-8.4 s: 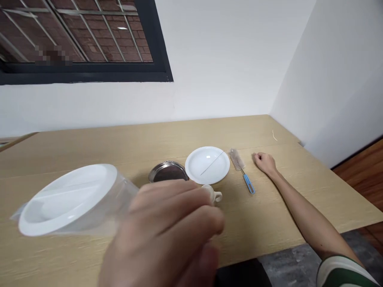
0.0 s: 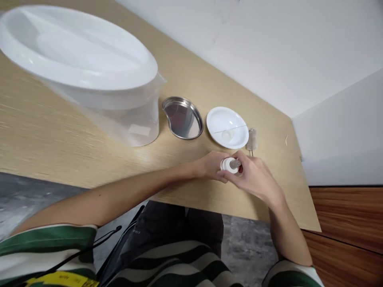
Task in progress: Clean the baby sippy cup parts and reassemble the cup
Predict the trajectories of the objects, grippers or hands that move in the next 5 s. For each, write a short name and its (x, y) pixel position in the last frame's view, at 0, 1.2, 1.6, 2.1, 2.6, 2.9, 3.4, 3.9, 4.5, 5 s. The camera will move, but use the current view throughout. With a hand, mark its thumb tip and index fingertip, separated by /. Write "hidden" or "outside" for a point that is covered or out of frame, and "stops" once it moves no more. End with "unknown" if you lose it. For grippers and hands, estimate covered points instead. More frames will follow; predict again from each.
white screw ring: (230, 165) (227, 170) (245, 161) (240, 159) (239, 165) (241, 166) (265, 152) (246, 141) (234, 143) (237, 143)
clear silicone nipple: (235, 164) (231, 167) (254, 161) (250, 160) (247, 165) (251, 168) (248, 167) (248, 168) (249, 171) (249, 172)
weighted straw with white disc: hidden hidden (235, 166) hidden hidden hidden (240, 167) (240, 168) (241, 171) (242, 172)
left hand: (228, 180)/(229, 169) (224, 181)/(227, 173) (229, 184)/(231, 167) (235, 174)/(231, 169) (232, 173)/(231, 175) (234, 174)/(232, 177) (234, 174)/(234, 178) (235, 174)/(232, 177) (235, 176)/(234, 177) (234, 175)/(235, 174)
right hand: (221, 172)/(232, 163) (220, 178)/(224, 161) (240, 169)/(241, 155) (234, 160)/(236, 156) (234, 166)/(238, 164) (235, 165)/(240, 164) (273, 145)/(266, 146) (243, 144)/(247, 135) (229, 145)/(232, 139) (233, 145)/(234, 140)

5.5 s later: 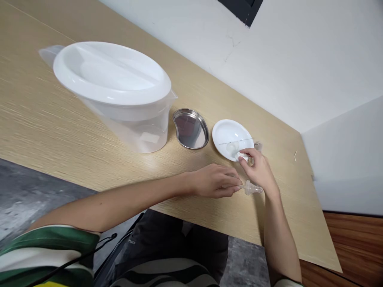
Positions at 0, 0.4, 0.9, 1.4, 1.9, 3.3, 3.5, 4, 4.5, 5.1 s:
right hand: (240, 158)/(239, 154) (240, 157)/(239, 153) (239, 155)/(239, 153) (240, 156)/(242, 155) (246, 159)/(247, 156) (243, 158)/(244, 156) (241, 159)/(242, 155) (239, 158)/(240, 155) stops

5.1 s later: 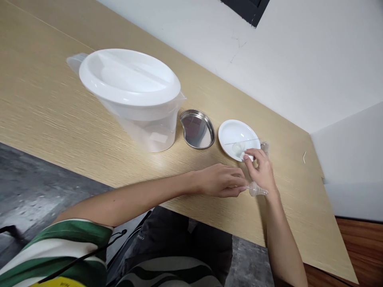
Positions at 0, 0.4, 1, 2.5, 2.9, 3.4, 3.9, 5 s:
clear silicone nipple: (257, 190) (257, 190) (257, 190) (252, 169) (253, 170) (255, 171) (256, 151) (247, 151)
weighted straw with white disc: (250, 188) (250, 188) (249, 188) (243, 168) (244, 170) (243, 168) (243, 172) (282, 168)
left hand: (243, 190)/(245, 189) (243, 191)/(244, 189) (242, 190)/(245, 188) (237, 173)/(242, 171) (239, 178)/(241, 177) (239, 175)/(242, 173) (239, 176)/(241, 178) (239, 177)/(242, 171)
right hand: (245, 156)/(244, 154) (244, 155)/(242, 153) (243, 154)/(243, 151) (266, 165)/(248, 156) (248, 178)/(247, 166) (252, 176)/(256, 168) (253, 150)/(257, 144) (310, 164)/(287, 157)

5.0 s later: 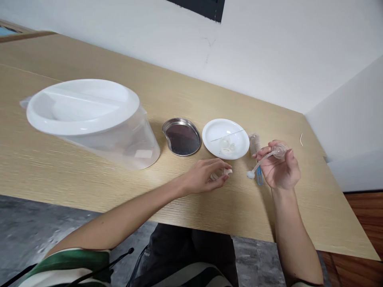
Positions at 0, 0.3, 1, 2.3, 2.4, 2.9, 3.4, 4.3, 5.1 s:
weighted straw with white disc: (264, 159) (255, 145) (242, 147) (222, 147) stops
bottle brush with blue handle: (257, 159) (257, 159) (257, 159) (257, 159) (257, 159) (257, 159) (257, 159) hidden (241, 210)
left hand: (227, 177)/(231, 170) (227, 177)/(230, 172) (227, 177)/(230, 174) (227, 177)/(230, 173) (227, 177)/(230, 172) (225, 179)/(228, 168) (224, 185)/(228, 168) (230, 193)/(234, 175) (223, 175)/(223, 162)
right hand: (290, 151)/(269, 147) (278, 139)/(267, 140) (257, 142)/(251, 142) (234, 152)/(235, 146) (235, 151)/(236, 145) (243, 148)/(245, 142) (273, 143)/(271, 148) unknown

